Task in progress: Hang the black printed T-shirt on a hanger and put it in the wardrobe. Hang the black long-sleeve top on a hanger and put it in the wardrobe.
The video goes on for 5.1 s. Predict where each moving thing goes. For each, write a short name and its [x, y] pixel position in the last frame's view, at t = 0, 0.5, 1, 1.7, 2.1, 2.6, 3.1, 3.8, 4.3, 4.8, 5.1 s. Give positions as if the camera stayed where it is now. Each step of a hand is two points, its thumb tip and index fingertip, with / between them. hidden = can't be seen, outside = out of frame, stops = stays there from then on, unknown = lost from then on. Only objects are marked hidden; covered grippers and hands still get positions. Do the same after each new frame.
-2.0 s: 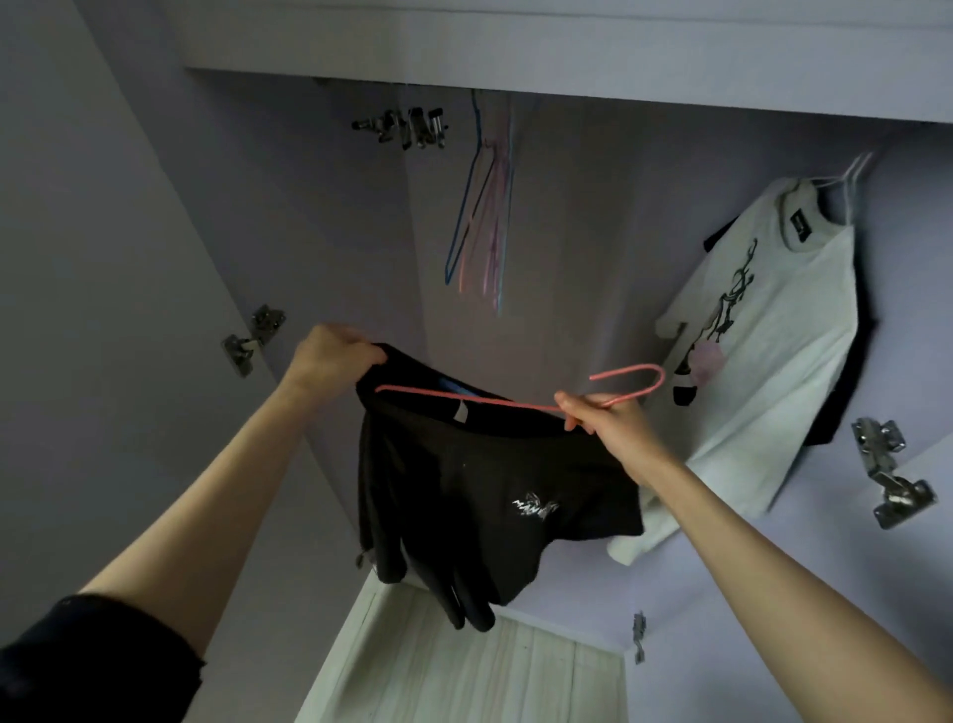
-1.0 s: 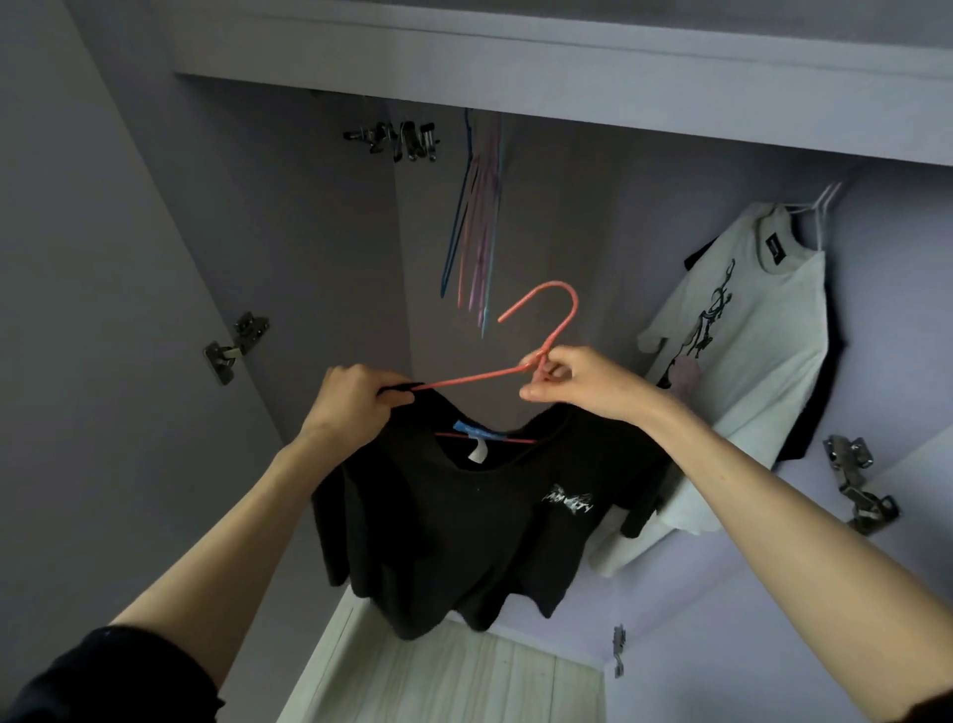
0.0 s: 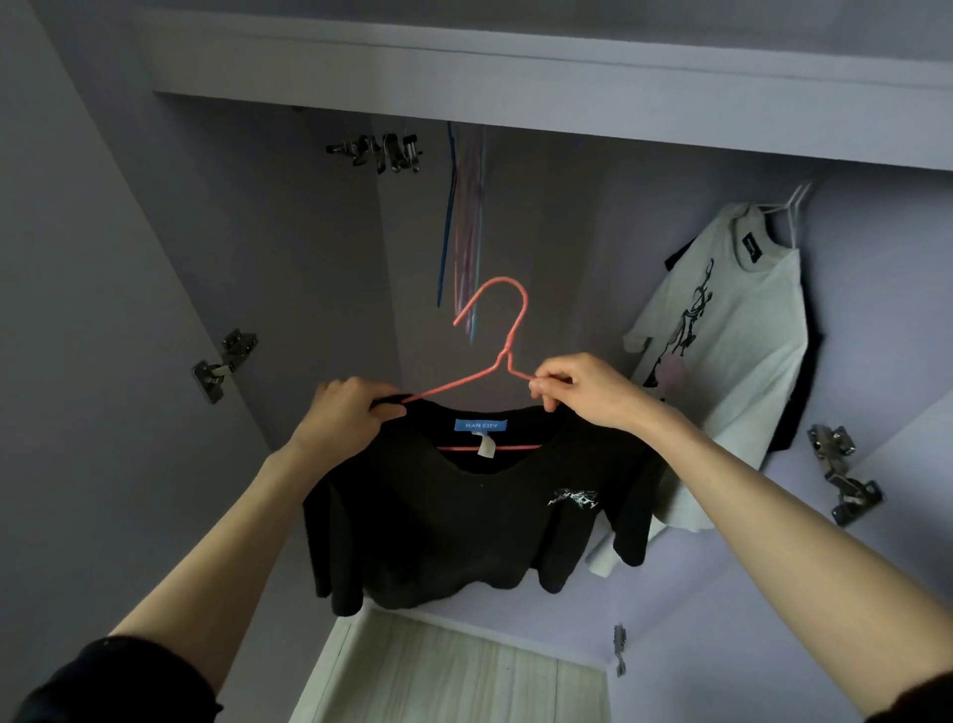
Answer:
black printed T-shirt: [469, 514] [569, 536] [678, 530] [702, 369] [697, 359] [720, 363] [740, 374] hidden hidden hidden hidden
coral red hanger: [499, 373] [604, 401] [704, 339] [786, 205] [782, 212] [816, 199] [817, 230] hidden hidden hidden hidden
left hand: [396, 404]/[406, 394] [471, 385]/[486, 353] [566, 289]/[629, 230] [625, 210]/[695, 117] [622, 208]/[697, 113] [614, 219]/[679, 129] [424, 457]/[431, 418] unknown
right hand: [530, 379]/[531, 399] [635, 434]/[625, 441] [706, 386]/[688, 379] [763, 232]/[746, 224] [759, 236]/[746, 229] [736, 260]/[755, 228] [498, 402]/[488, 392] unknown

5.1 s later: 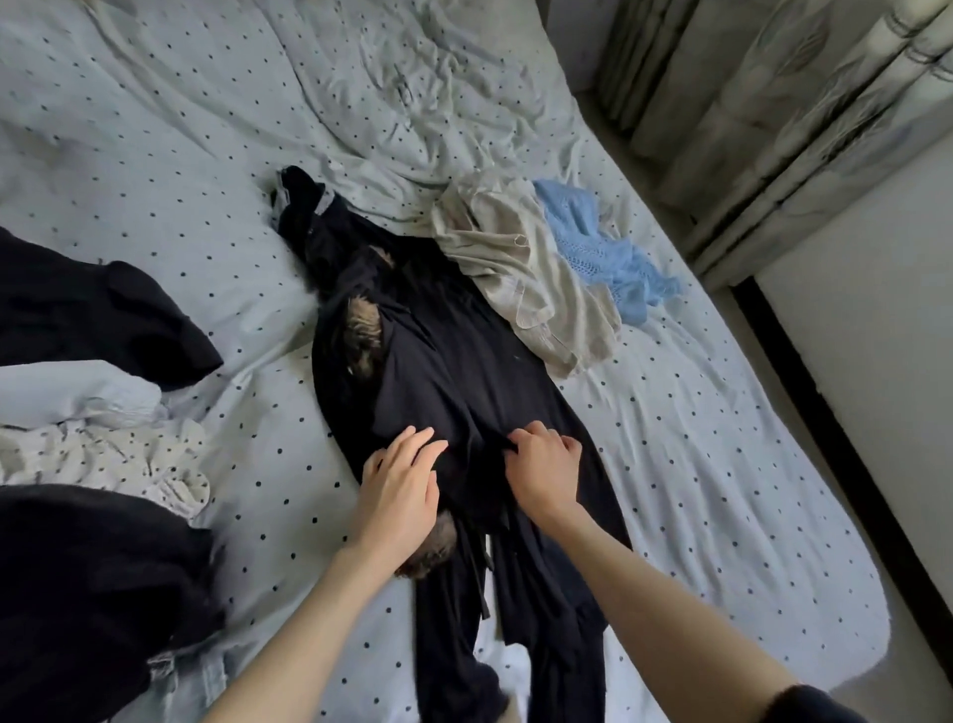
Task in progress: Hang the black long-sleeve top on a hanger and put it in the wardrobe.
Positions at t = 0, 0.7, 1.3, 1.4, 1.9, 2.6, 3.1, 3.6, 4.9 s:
black long-sleeve top: [476, 417] [591, 539] [680, 632] [691, 633] [618, 580] [632, 604] [642, 601] [739, 645] hidden
left hand: [427, 468]/[440, 435] [635, 524]/[638, 515] outside [941, 637]/outside [582, 534]/[642, 488] [763, 560]/[782, 532] [820, 589]/[847, 590] outside unknown
right hand: [509, 443]/[507, 439] [803, 623]/[773, 603] outside outside [746, 656]/[759, 616] [778, 593]/[769, 589] [882, 622]/[867, 606] outside unknown

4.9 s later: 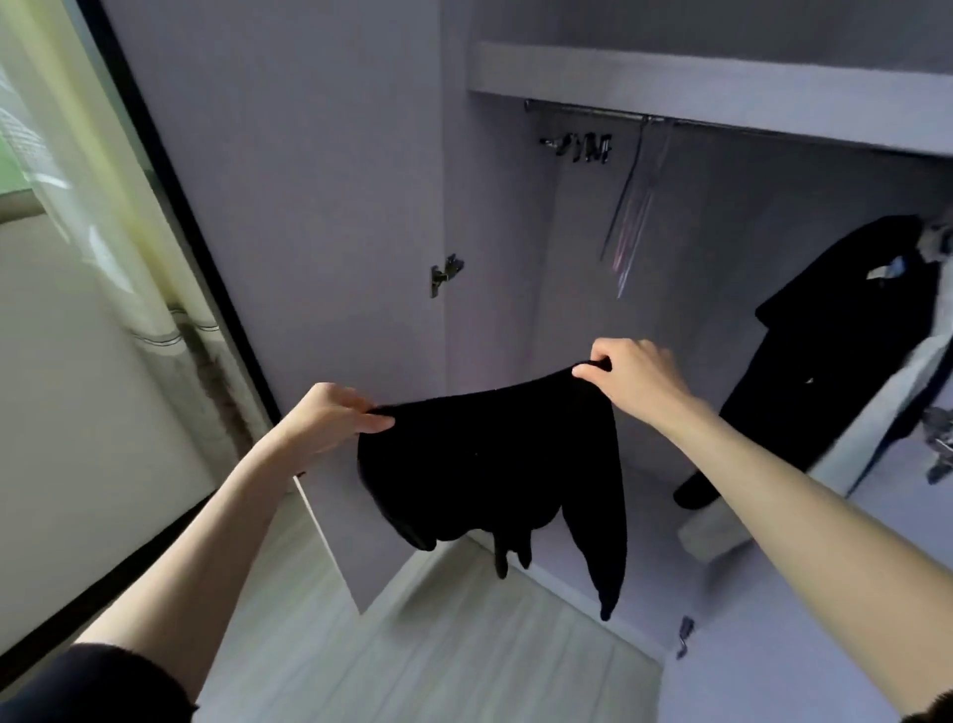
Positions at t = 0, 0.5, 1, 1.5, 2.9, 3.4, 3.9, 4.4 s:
black long-sleeve top: [499, 462] [521, 442] [534, 387] [540, 342] [556, 376] [540, 408] [513, 429] [505, 385]
light blue hanger: hidden hidden [646, 219] [646, 219] [716, 263] [649, 406] [638, 368] [606, 341]
left hand: [388, 424]/[376, 424] [437, 353]/[456, 352] [475, 292]/[475, 296] [535, 254]/[537, 253] [547, 299]/[552, 297] [535, 326]/[537, 325] [495, 342]/[496, 341] [496, 299]/[498, 302]
right hand: [576, 360]/[599, 372] [642, 322]/[652, 330] [646, 338]/[656, 345] [652, 258]/[644, 266] [697, 333]/[698, 335] [666, 392]/[664, 416] [662, 375]/[660, 374] [619, 351]/[624, 355]

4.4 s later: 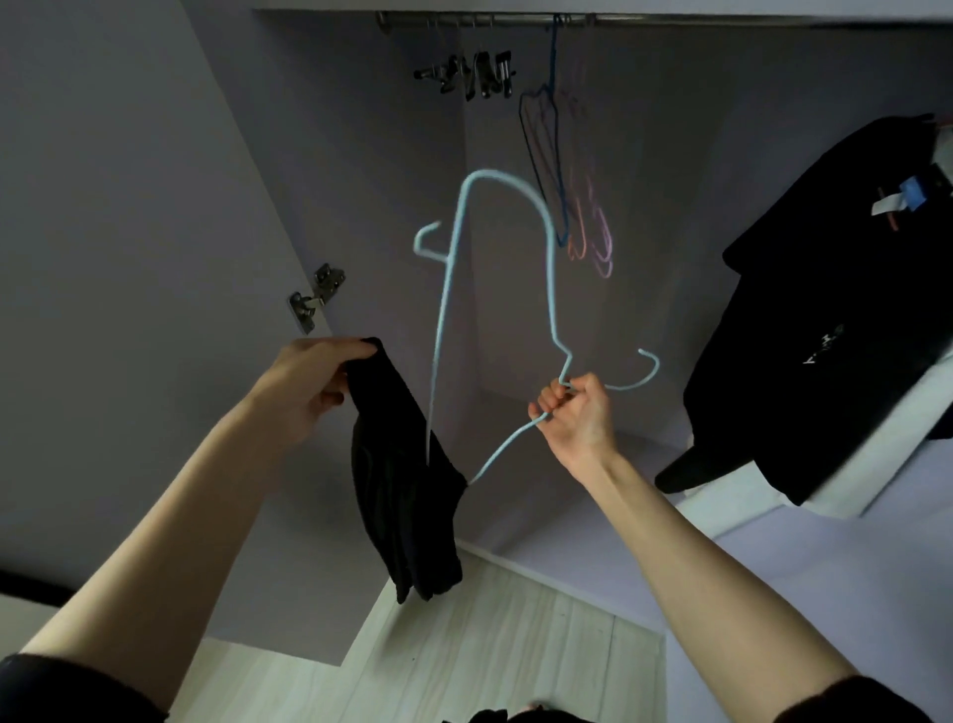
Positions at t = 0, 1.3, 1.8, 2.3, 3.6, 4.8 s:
black long-sleeve top: [405, 484] [464, 485] [439, 465] [438, 489] [745, 418] [838, 315]
light blue hanger: [543, 373] [487, 349] [494, 341] [488, 348] [837, 252] outside
left hand: [370, 353]/[373, 359] [389, 379]/[394, 373] [367, 351]/[380, 348] [371, 360]/[384, 357] [699, 172]/[796, 60] [695, 120]/outside
right hand: [563, 383]/[571, 393] [494, 318]/[501, 352] [572, 382]/[567, 366] [509, 368]/[500, 369] [797, 292]/[792, 278] [900, 175]/[903, 149]

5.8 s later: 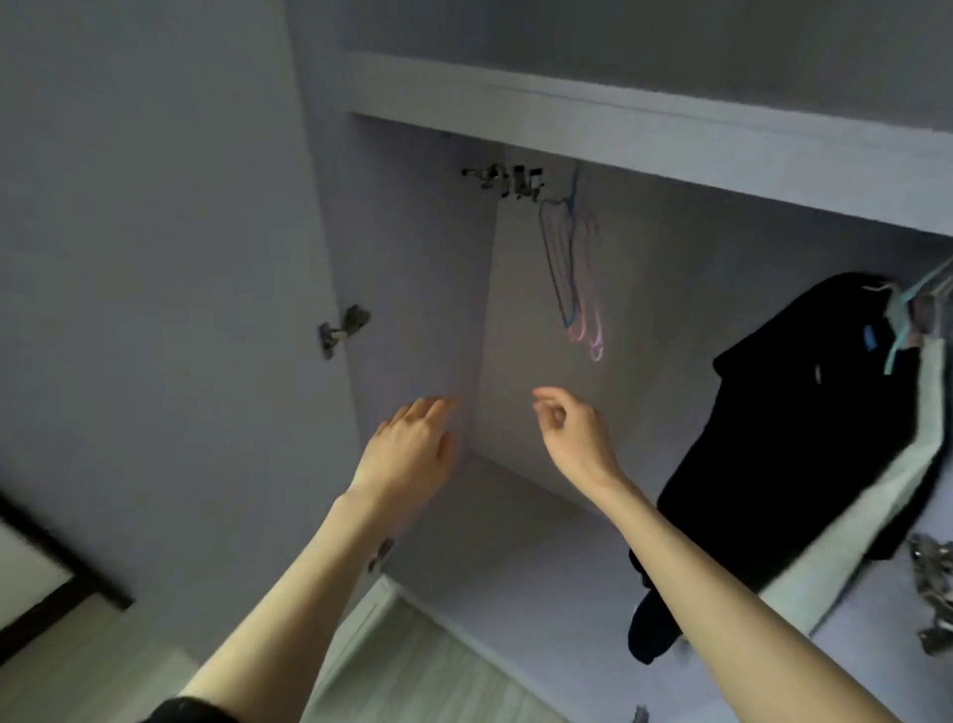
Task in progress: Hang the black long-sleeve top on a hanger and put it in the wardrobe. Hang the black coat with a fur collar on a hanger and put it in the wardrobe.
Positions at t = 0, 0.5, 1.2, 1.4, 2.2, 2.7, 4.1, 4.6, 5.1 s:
left hand: [449, 428]/[458, 388] outside unknown
right hand: [542, 411]/[533, 397] outside unknown

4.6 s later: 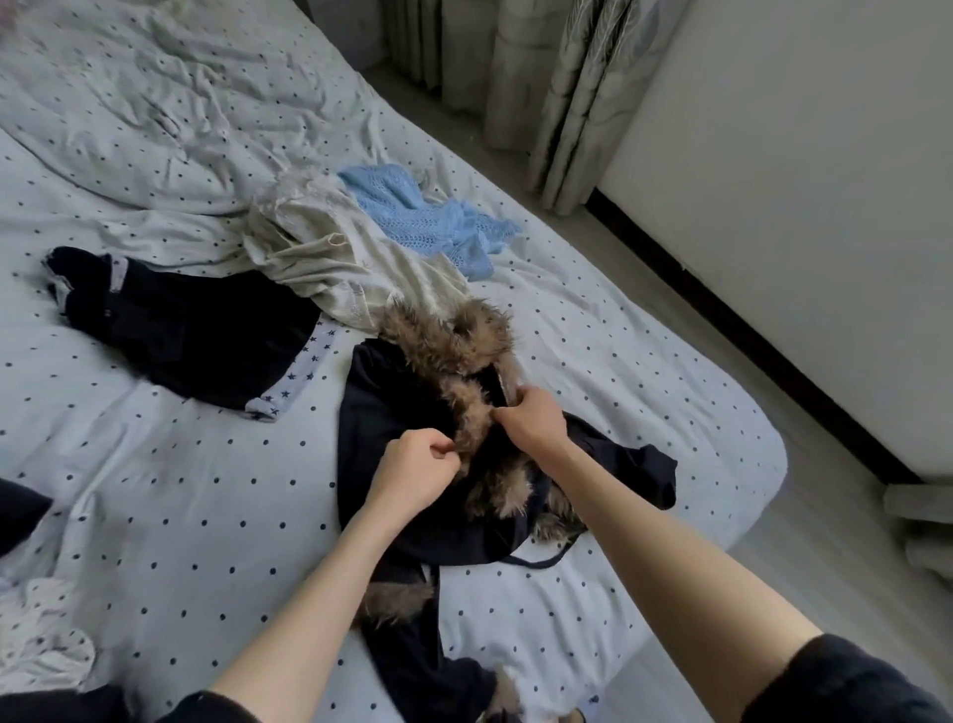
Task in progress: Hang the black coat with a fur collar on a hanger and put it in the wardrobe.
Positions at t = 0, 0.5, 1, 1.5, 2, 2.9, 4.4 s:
black coat with fur collar: [454, 455] [505, 451] [499, 441] [669, 447] outside outside hidden
left hand: [451, 452]/[458, 454] [509, 401]/[500, 389] [454, 368]/[447, 328] [645, 332]/[657, 322] outside unknown
right hand: [496, 412]/[504, 414] [565, 477]/[597, 491] [605, 387]/[594, 386] [933, 439]/[921, 427] outside unknown

